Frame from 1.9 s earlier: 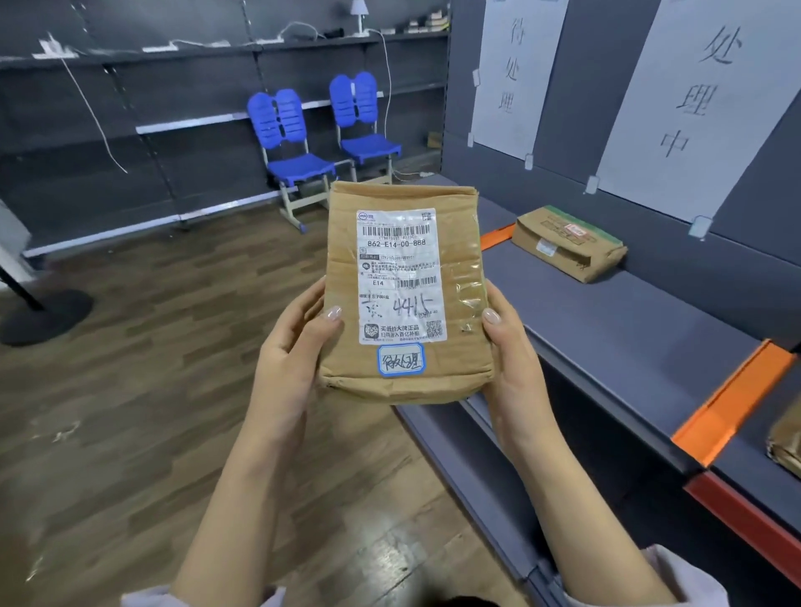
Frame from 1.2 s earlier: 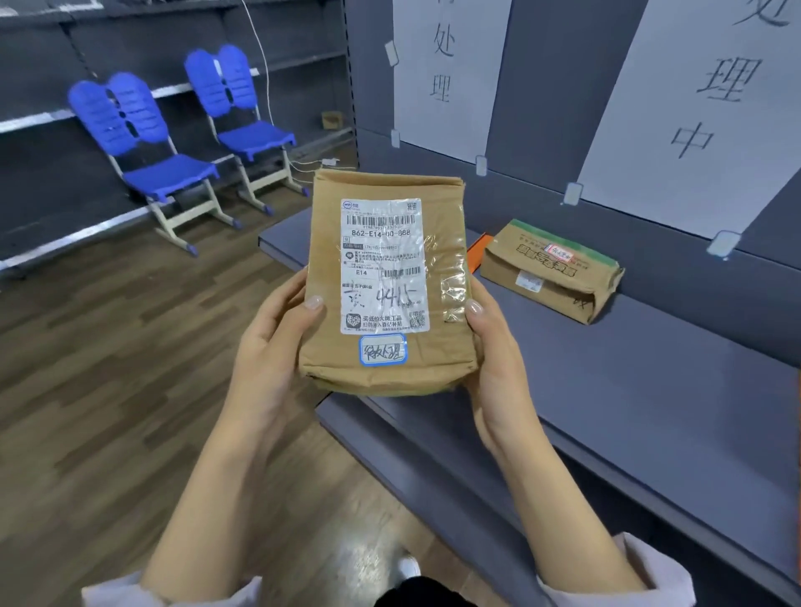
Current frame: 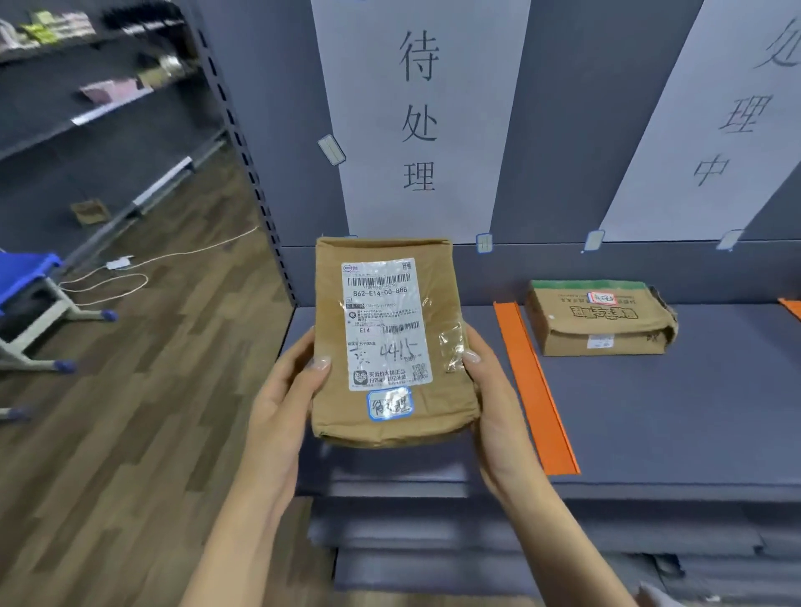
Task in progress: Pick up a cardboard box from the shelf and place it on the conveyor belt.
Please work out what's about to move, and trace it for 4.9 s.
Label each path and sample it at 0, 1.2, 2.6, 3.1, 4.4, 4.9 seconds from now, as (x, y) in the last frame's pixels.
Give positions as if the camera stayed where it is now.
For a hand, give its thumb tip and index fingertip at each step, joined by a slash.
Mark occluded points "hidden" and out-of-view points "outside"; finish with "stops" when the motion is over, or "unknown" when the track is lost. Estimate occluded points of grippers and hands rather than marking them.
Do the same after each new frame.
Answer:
small brown cardboard box with white label marked 4415: (392, 340) (343, 338) (337, 329) (337, 329) (337, 329) hidden
left hand: (326, 360)/(323, 331) (279, 337)/(285, 322) (293, 388)/(275, 346) (293, 384)/(276, 341) (736, 595)/(716, 486) outside
right hand: (452, 352)/(443, 323) (372, 335)/(352, 329) (345, 390)/(360, 338) (348, 389)/(366, 328) outside unknown

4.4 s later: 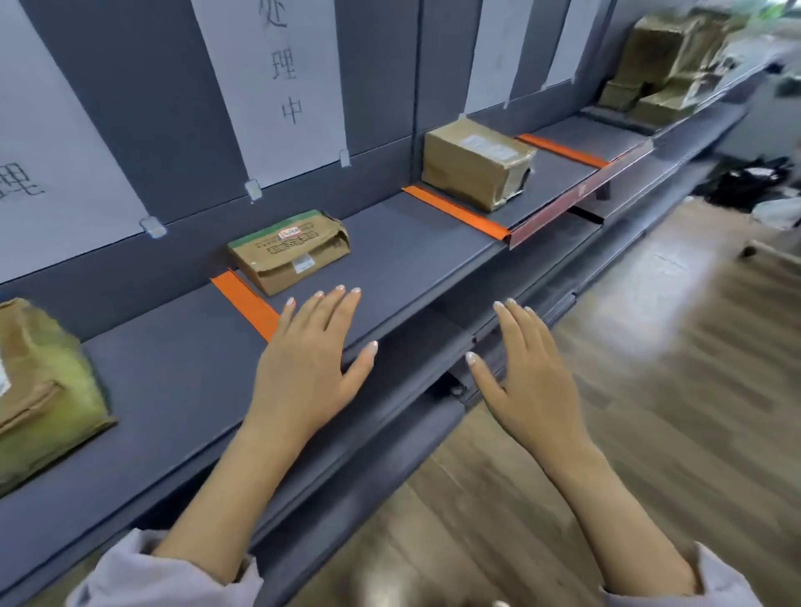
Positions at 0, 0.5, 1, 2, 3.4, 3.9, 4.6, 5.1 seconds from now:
left hand: (368, 342)/(349, 298) (641, 302)/(600, 265) (742, 261)/(704, 236) (743, 151)/(711, 136) (719, 81)/(698, 71) (700, 70)/(684, 53) (706, 57)/(689, 48) (699, 37)/(682, 36)
right hand: (472, 351)/(497, 307) (745, 338)/(769, 290) outside outside (759, 81)/(762, 66) (728, 68)/(728, 52) (717, 55)/(708, 42) (703, 44)/(700, 25)

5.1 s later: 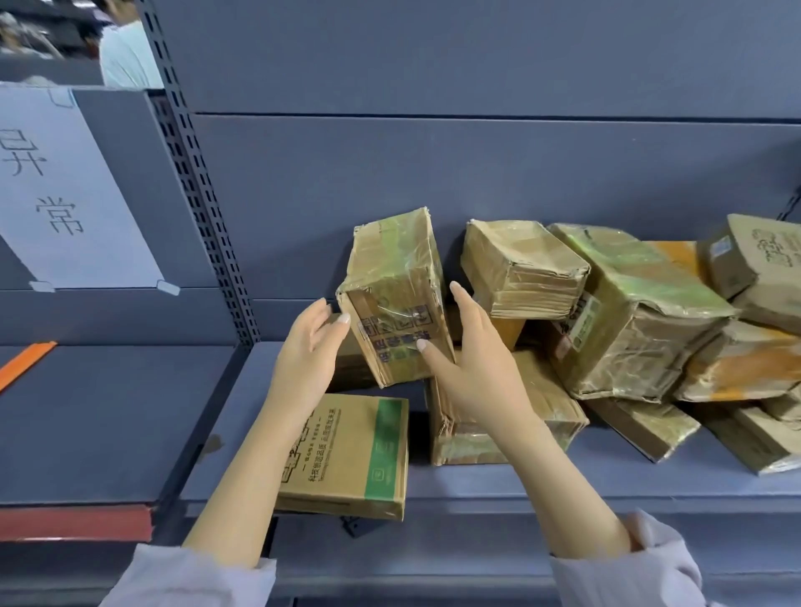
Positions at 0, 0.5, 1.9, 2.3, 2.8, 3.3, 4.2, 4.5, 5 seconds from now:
taped cardboard box with blue fruit drawings: (396, 298) (396, 298) (358, 299) (347, 343) (330, 355) (329, 336) (354, 352) (362, 345) (356, 374)
left hand: (345, 313)/(327, 291) (373, 266)/(351, 265) (368, 377)/(319, 330) (273, 300)/(209, 232) (266, 326)/(257, 308) (240, 356)/(228, 347) (231, 397)/(230, 320) (249, 388)/(254, 318) (224, 409)/(242, 356)
right hand: (421, 338)/(456, 276) (394, 296)/(426, 257) (413, 315)/(411, 288) (396, 343)/(390, 313) (377, 355)/(364, 339) (410, 316)/(415, 283) (453, 389)/(468, 314) (472, 401)/(476, 313) (457, 325)/(459, 251)

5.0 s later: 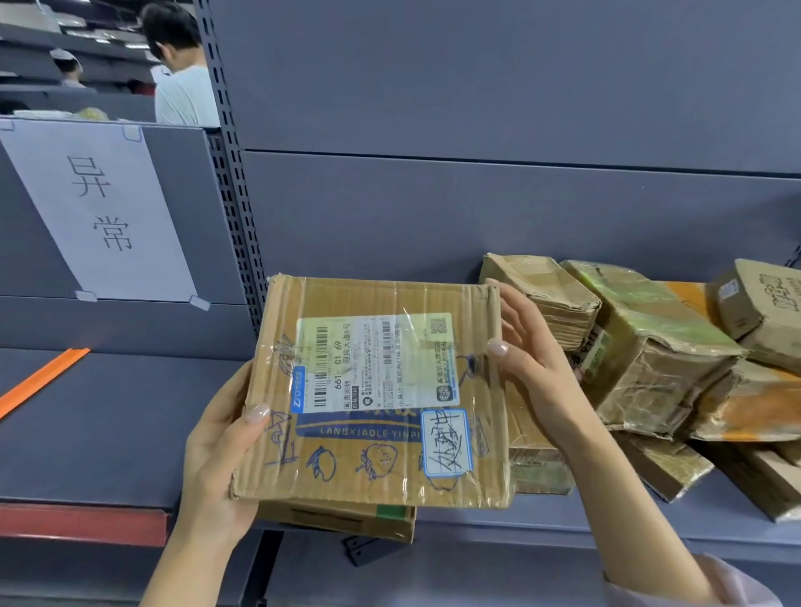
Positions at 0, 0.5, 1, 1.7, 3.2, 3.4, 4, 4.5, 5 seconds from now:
taped cardboard box with blue fruit drawings: (378, 390) (382, 419) (421, 367) (381, 359) (407, 367) (402, 393) (252, 523) outside outside
left hand: (261, 413)/(280, 365) (268, 424)/(287, 369) (317, 428)/(281, 370) (312, 412)/(300, 352) (272, 413)/(301, 335) (282, 455)/(299, 349) outside/(111, 528) outside outside
right hand: (478, 346)/(480, 280) (489, 356)/(476, 325) (534, 358)/(542, 348) (521, 406)/(495, 342) (504, 432)/(518, 322) (494, 452)/(501, 342) (351, 532)/(350, 422) (82, 560)/(99, 460) outside

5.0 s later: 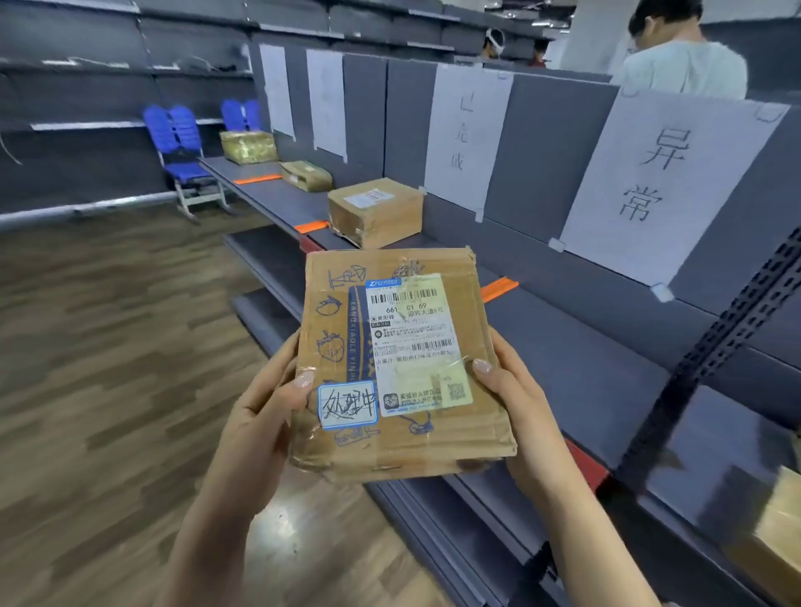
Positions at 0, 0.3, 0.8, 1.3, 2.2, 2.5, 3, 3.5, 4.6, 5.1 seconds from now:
taped cardboard box with blue fruit drawings: (400, 363) (343, 342) (315, 297) (311, 250) (267, 222) (246, 206) (251, 193) (276, 184) (339, 214) (343, 216)
left hand: (312, 383)/(324, 330) (241, 352)/(252, 307) (236, 271)/(239, 254) (251, 206)/(251, 199) (203, 173)/(206, 180) (178, 169)/(185, 159) (177, 136)/(195, 145) (219, 130)/(229, 134) (298, 165)/(309, 162) (304, 168)/(311, 160)
right hand: (470, 370)/(462, 324) (388, 331)/(380, 295) (346, 272)/(342, 249) (332, 213)/(336, 204) (279, 187)/(279, 178) (247, 170)/(250, 161) (241, 158)/(252, 154) (267, 150)/(275, 147) (320, 172)/(328, 168) (327, 177)/(338, 175)

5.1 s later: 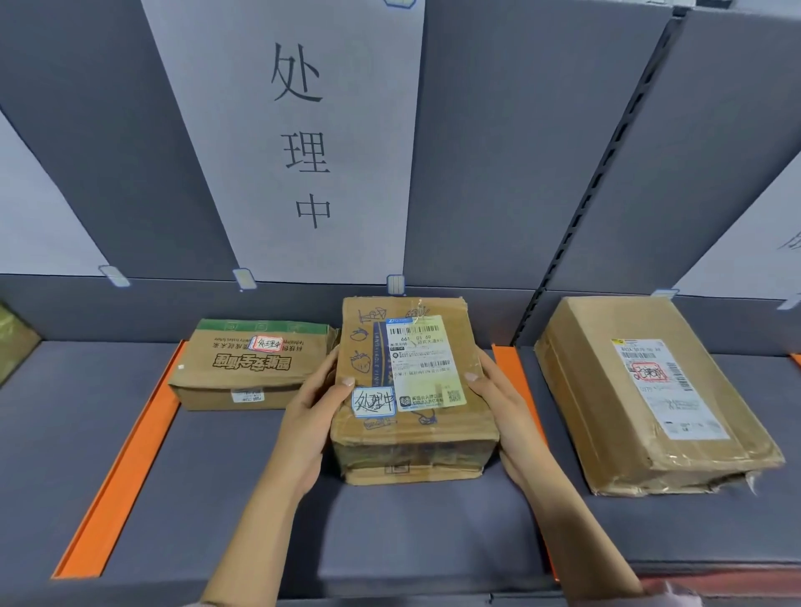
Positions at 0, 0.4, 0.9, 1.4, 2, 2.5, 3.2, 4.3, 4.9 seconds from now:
taped cardboard box with blue fruit drawings: (412, 386) (408, 381) (401, 369) (401, 369) (401, 369) (401, 369) (401, 369) hidden hidden
left hand: (353, 381)/(344, 344) (352, 373)/(344, 337) (360, 401)/(358, 364) (358, 445)/(332, 383) (416, 393)/(395, 342) (583, 432)/(573, 366) outside outside outside
right hand: (461, 375)/(457, 346) (460, 368)/(455, 340) (471, 423)/(475, 366) (436, 458)/(456, 390) (516, 412)/(560, 354) (706, 502)/(773, 459) outside outside outside

